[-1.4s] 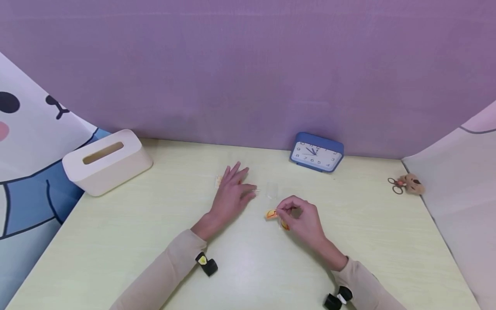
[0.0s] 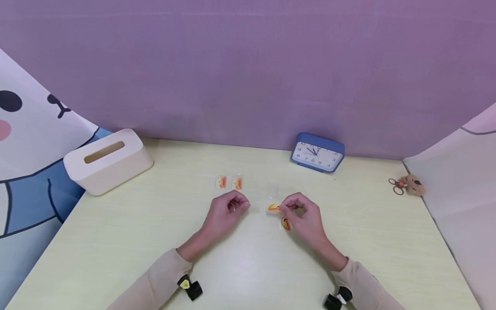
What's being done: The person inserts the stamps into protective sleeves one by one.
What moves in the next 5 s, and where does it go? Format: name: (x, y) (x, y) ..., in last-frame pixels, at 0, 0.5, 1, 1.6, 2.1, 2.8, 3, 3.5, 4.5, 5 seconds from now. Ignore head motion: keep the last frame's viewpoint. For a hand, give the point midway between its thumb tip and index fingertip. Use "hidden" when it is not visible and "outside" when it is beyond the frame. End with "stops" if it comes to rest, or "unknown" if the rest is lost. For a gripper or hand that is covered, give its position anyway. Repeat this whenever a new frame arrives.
orange and white stamp: (274, 208) (271, 209) (269, 207) (268, 208) (265, 211) (265, 210) (263, 210) (261, 207) stops
left hand: (247, 205) (248, 206) (249, 207) (250, 207) (252, 209) (258, 210) stops
right hand: (281, 207) (277, 208) (276, 206) (274, 208) (270, 209) (269, 209) (268, 209) (273, 208) (269, 212) (269, 211)

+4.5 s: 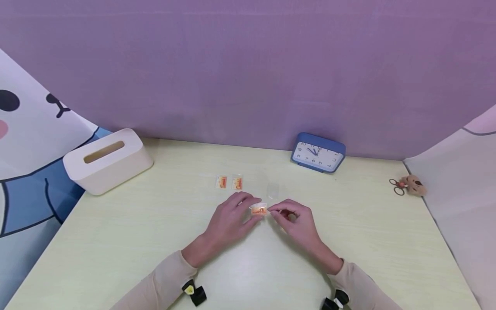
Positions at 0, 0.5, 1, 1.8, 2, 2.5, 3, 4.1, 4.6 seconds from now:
orange and white stamp: (260, 210) (259, 210) (257, 211) (257, 211) (258, 212) (263, 219) (259, 216) (254, 197) (254, 191)
clear plastic sleeve: (259, 210) (259, 210) (258, 211) (257, 211) (259, 211) (263, 218) (259, 215) (254, 196) (254, 190)
left hand: (260, 210) (260, 210) (260, 211) (261, 211) (262, 213) (261, 212) (256, 213) (248, 195) (247, 189)
right hand: (269, 213) (269, 212) (268, 214) (269, 211) (267, 210) (268, 208) (270, 206) (283, 209) (284, 217)

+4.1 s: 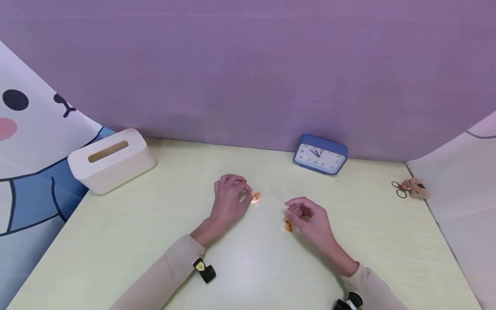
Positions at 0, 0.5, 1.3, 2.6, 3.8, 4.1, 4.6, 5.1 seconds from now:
orange and white stamp: (256, 198) (256, 191) stops
clear plastic sleeve: (256, 197) (256, 191) stops
orange and white stamp: (288, 225) (288, 225) (288, 225) (287, 218) (286, 210) stops
clear plastic sleeve: (275, 192) (275, 192) (275, 192) (275, 192) (275, 193) (274, 192) (264, 193) (266, 200)
left hand: (250, 195) (250, 190) (252, 185) (265, 187) (272, 193) (270, 189) (261, 186) (262, 196)
right hand: (285, 210) (286, 218) (285, 223) (288, 215) (292, 210) stops

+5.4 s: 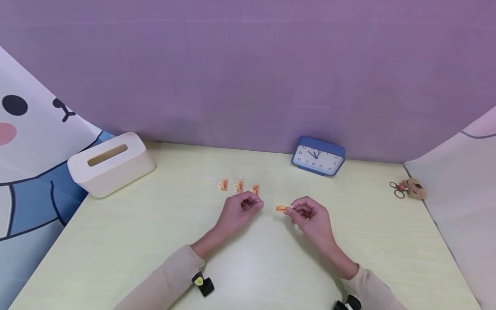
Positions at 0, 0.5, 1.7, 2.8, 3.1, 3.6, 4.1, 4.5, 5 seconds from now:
orange and white stamp: (282, 208) (281, 207) (276, 210) (276, 214) (277, 214) (276, 209) (274, 210) (272, 211) (269, 208)
right hand: (288, 210) (287, 209) (280, 214) (276, 215) (276, 215) (278, 212) (276, 212) (274, 213) (281, 211)

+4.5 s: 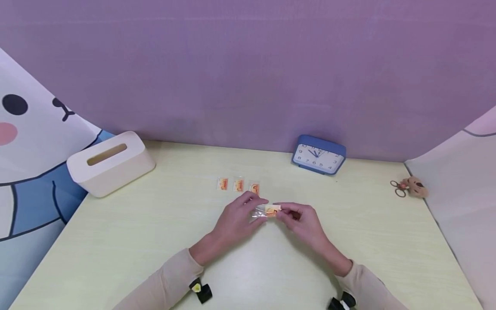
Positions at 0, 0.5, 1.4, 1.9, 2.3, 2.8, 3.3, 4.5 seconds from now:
orange and white stamp: (272, 210) (269, 208) (265, 211) (263, 210) (262, 210) (266, 211) (271, 218) (270, 194)
clear plastic sleeve: (262, 211) (264, 208) (264, 211) (263, 210) (263, 210) (266, 211) (271, 217) (270, 193)
left hand: (265, 211) (264, 208) (267, 210) (267, 211) (267, 210) (269, 212) (265, 213) (250, 230)
right hand: (274, 212) (282, 210) (276, 213) (274, 214) (276, 212) (273, 214) (273, 210) (271, 186)

